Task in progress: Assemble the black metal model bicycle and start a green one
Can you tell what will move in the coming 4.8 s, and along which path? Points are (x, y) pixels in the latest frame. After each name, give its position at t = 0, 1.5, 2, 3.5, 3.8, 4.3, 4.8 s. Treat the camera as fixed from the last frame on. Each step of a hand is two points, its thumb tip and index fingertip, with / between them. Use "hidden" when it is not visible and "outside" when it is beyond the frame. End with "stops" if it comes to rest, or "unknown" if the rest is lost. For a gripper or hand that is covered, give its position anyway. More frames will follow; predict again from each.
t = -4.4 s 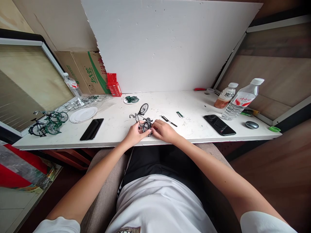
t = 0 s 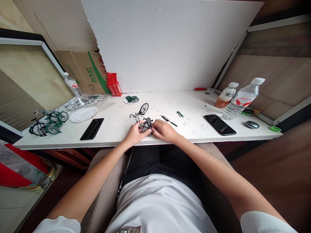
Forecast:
left hand: (152, 131)/(148, 124) (152, 132)/(147, 123) (152, 132)/(147, 123) (148, 125)/(144, 121) (148, 126)/(144, 121) (148, 127)/(144, 121) (150, 128)/(144, 121)
right hand: (153, 129)/(153, 131) (153, 129)/(153, 129) (153, 129)/(154, 130) (158, 122)/(158, 124) (162, 125)/(161, 128) (164, 126)/(162, 128) (162, 124)/(164, 127)

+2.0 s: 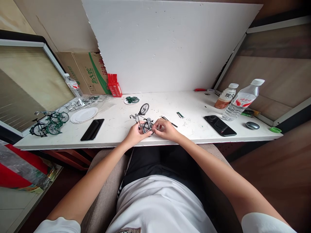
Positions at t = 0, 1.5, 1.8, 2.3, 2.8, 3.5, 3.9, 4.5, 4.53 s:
left hand: (152, 133)/(147, 124) (148, 126)/(144, 122) (149, 126)/(144, 122) (149, 127)/(144, 122) (150, 129)/(145, 121) stops
right hand: (153, 130)/(154, 131) (158, 123)/(158, 124) (162, 126)/(161, 128) (164, 126)/(163, 129) (162, 125)/(164, 128) (160, 126)/(160, 127) (156, 127)/(157, 129) (151, 125)/(152, 128) (151, 125)/(152, 128)

